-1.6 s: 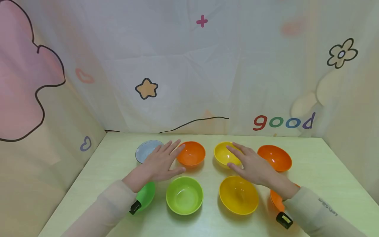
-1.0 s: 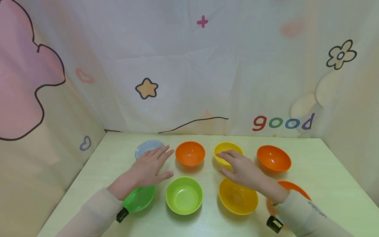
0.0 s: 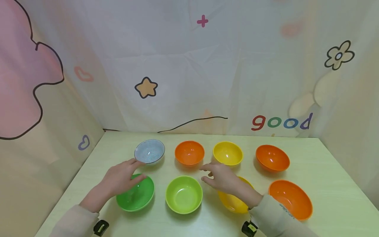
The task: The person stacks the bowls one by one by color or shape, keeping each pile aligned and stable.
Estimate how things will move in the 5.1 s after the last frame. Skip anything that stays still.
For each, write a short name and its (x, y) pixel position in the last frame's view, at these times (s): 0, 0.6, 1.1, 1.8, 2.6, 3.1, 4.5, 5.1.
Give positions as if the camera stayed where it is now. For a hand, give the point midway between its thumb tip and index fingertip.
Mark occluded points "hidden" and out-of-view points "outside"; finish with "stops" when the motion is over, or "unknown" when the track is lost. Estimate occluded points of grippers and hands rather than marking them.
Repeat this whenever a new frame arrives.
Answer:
green plastic bowl: (136, 194) (136, 194) (136, 194) (135, 192) (134, 192) (140, 187) (179, 184) (185, 190)
left hand: (150, 167) (141, 170) (139, 173) (137, 175) (136, 175) (142, 169) (177, 164) (181, 168)
right hand: (201, 171) (196, 175) (196, 176) stops

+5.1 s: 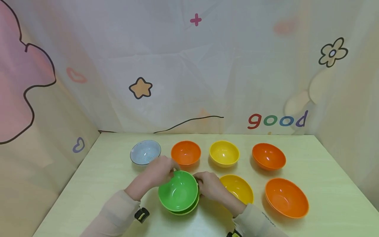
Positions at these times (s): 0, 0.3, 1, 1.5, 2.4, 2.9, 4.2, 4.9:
left hand: (177, 169) (179, 171) (179, 172) (179, 172) (179, 172) (179, 172) (170, 175) (169, 179)

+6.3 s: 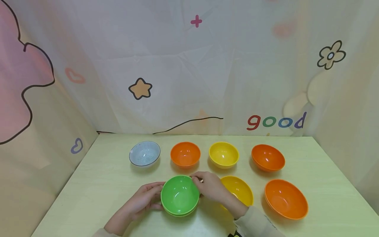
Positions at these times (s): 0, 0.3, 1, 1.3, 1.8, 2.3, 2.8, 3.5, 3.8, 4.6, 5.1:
right hand: (191, 175) (191, 174) (195, 176) (200, 176) (209, 175) (218, 174) (227, 175) (238, 176) (242, 178) (243, 182) (244, 182)

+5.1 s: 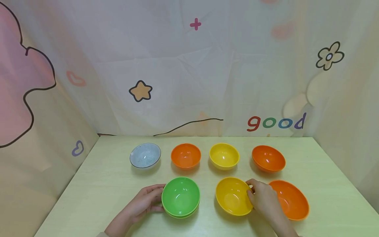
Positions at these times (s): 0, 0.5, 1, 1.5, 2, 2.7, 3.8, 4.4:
large yellow plastic bowl: (235, 196) (235, 197) (235, 197) (233, 194) (229, 192) (215, 184) (201, 181) (190, 185)
right hand: (245, 183) (245, 183) (244, 182) (242, 179) (238, 176) (226, 168) (212, 164) (203, 166)

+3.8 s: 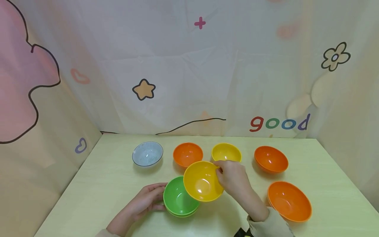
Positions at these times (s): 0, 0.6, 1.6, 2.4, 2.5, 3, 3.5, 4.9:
large yellow plastic bowl: (204, 181) (193, 184) (183, 192) stops
right hand: (215, 164) (205, 166) (196, 172) (195, 174) stops

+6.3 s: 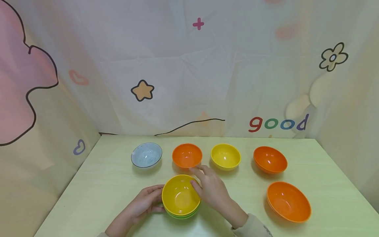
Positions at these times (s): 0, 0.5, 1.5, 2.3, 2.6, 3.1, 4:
right hand: (191, 172) (196, 171) (233, 175) (263, 181) (275, 182) (285, 184) (293, 187)

